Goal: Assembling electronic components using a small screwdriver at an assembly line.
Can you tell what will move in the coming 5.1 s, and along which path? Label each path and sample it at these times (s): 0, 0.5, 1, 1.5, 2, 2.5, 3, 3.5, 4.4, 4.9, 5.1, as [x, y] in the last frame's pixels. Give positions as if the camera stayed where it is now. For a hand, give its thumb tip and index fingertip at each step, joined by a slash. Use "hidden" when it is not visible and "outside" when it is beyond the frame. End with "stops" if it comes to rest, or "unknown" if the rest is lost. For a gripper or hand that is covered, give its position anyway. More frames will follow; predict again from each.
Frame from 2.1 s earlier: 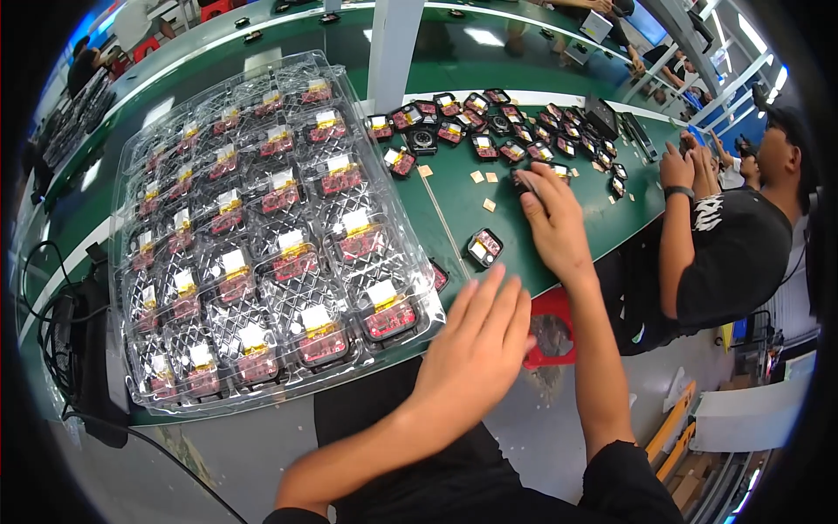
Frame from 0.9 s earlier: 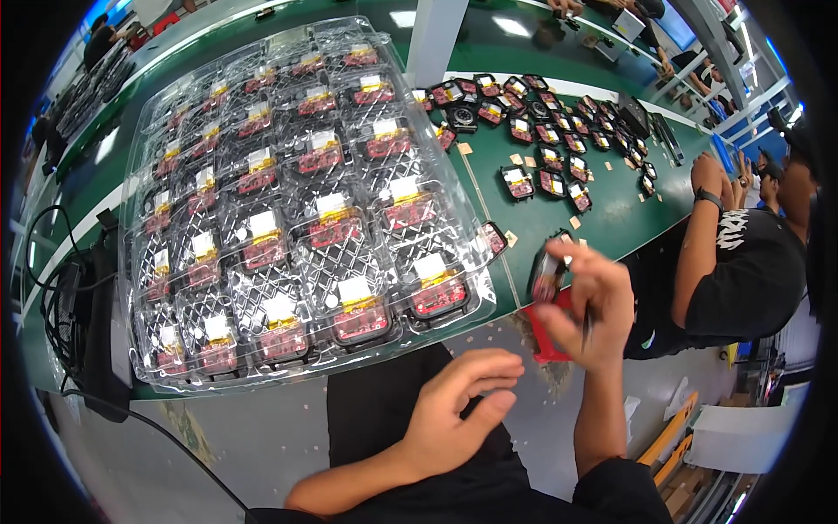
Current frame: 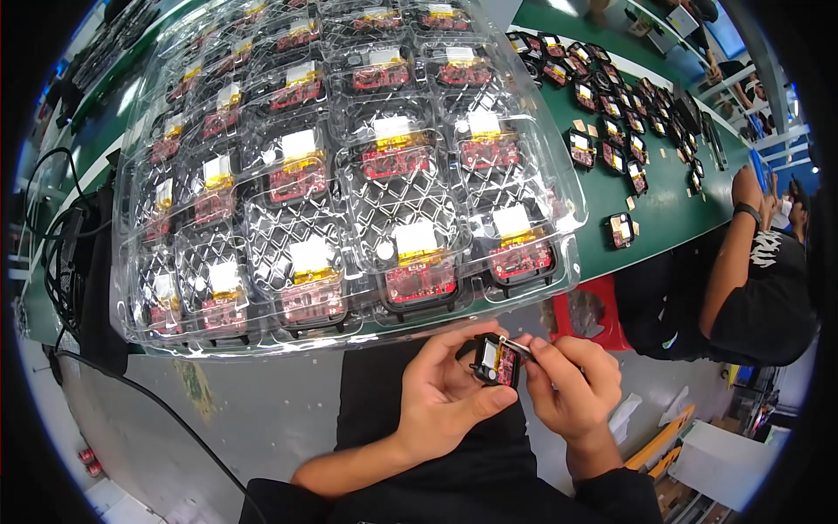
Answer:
small metal tweezer-like tool: [519, 347] [513, 345] [513, 348] [513, 351] [525, 351] [514, 350] [592, 317] [563, 331] [511, 353] stops
black watch case with red circuit board: [496, 360] [497, 361] [496, 362] [497, 362] [505, 362] [500, 357] [582, 284] hidden hidden hidden hidden
black watch case with red circuit board: [619, 231] [619, 231] [619, 231] [619, 231] [619, 231] [619, 231] [619, 231] [623, 236] [490, 367] [485, 362] [484, 362]
left hand: [508, 402]/[490, 322] [508, 397]/[490, 323] [511, 397]/[492, 322] [515, 399]/[488, 323] [523, 401]/[499, 320] [516, 390]/[489, 317] [537, 387]/[525, 341] [526, 390]/[514, 347] [490, 408]/[482, 330] [489, 400]/[482, 326] [489, 396]/[482, 324]
right hand: [529, 355]/[536, 339] [529, 357]/[532, 341] [522, 358]/[528, 345] [519, 359]/[525, 347] [534, 358]/[540, 345] [523, 360]/[527, 345] [583, 301]/[589, 278] [621, 241]/[643, 208] [513, 366]/[524, 347] [524, 358]/[528, 348] [524, 357]/[529, 347]

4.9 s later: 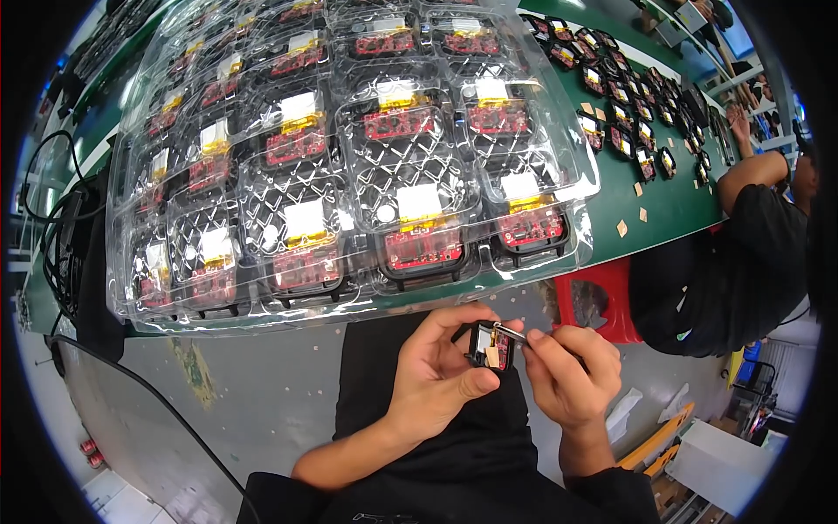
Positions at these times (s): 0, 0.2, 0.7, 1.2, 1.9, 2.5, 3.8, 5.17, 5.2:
small metal tweezer-like tool: [515, 335] [514, 335] [515, 338] [515, 337] [512, 337] [517, 337] [549, 344] [564, 371] [559, 364]
black watch case with red circuit board: [589, 134] [589, 134] [589, 134] [589, 134] [589, 134] [589, 134] [589, 134] [495, 360] [491, 360]
black watch case with red circuit board: [488, 346] [488, 345] [486, 350] [484, 348] [488, 347] [491, 346] [517, 380] [589, 231] [589, 231]
left hand: [493, 386]/[486, 308] [492, 381]/[486, 307] [492, 385]/[485, 310] [485, 381]/[484, 308] [496, 376]/[484, 311] [494, 367]/[488, 307] [515, 429]/[522, 349] [490, 408]/[493, 315] [482, 407]/[489, 313]
right hand: [529, 344]/[533, 332] [529, 343]/[534, 332] [524, 345]/[529, 333] [524, 346]/[531, 335] [517, 346]/[525, 338] [524, 342]/[532, 336] [518, 381]/[520, 336] [493, 402]/[537, 344] [494, 401]/[536, 342]

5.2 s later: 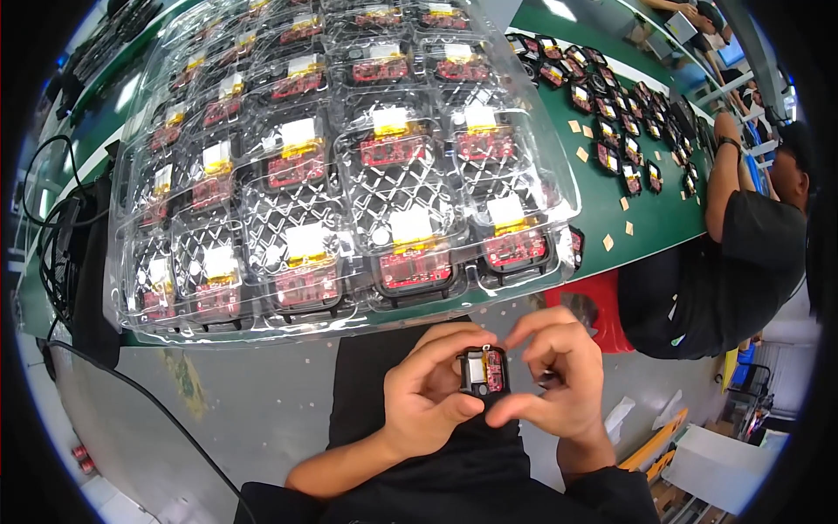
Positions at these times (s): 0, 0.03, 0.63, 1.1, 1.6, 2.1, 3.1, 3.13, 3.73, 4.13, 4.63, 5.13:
small metal tweezer-like tool: [550, 380] [544, 373] [497, 352] [497, 351] [498, 347] [498, 348] hidden hidden [569, 192] [604, 241] [554, 399] [492, 349]
black watch case with red circuit board: [483, 371] [479, 371] [467, 367] [466, 366] [466, 361] [466, 362] [546, 322] [573, 301] [549, 159] [549, 159] hidden hidden
black watch case with red circuit board: [606, 157] [606, 157] [606, 157] [606, 157] [606, 157] [606, 157] [606, 157] [606, 157] [606, 157] [592, 204] [496, 369] [462, 362]
left hand: [479, 415]/[480, 328] [472, 415]/[476, 327] [453, 404]/[454, 323] [461, 402]/[463, 323] [458, 392]/[459, 318] [461, 393]/[461, 317] [508, 408]/[490, 339] [507, 404]/[485, 334] [490, 383]/[478, 336] [479, 375]/[472, 334] [493, 410]/[487, 330] [473, 404]/[446, 320]
right hand: [482, 411]/[522, 354] [483, 410]/[521, 353] [506, 356]/[514, 344] [507, 360]/[513, 348] [503, 357]/[511, 341] [506, 356]/[513, 345] [558, 328]/[573, 298] [574, 304]/[594, 281] [551, 181]/[571, 158] [580, 220]/[601, 211] [495, 404]/[529, 358] [497, 356]/[503, 345]

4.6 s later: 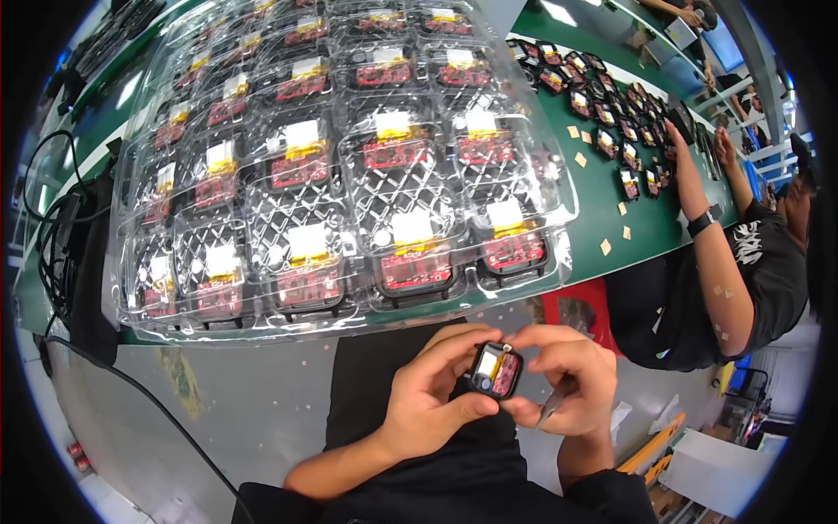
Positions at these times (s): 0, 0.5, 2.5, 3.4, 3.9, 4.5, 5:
small metal tweezer-like tool: [553, 402] [491, 352] stops
black watch case with red circuit board: [495, 371] [462, 364] stops
left hand: [492, 411]/[487, 332] [471, 405]/[446, 322] [484, 396]/[455, 333] [480, 397]/[450, 330] [479, 395]/[454, 327] stops
right hand: [494, 406]/[528, 361] [496, 359]/[503, 347] stops

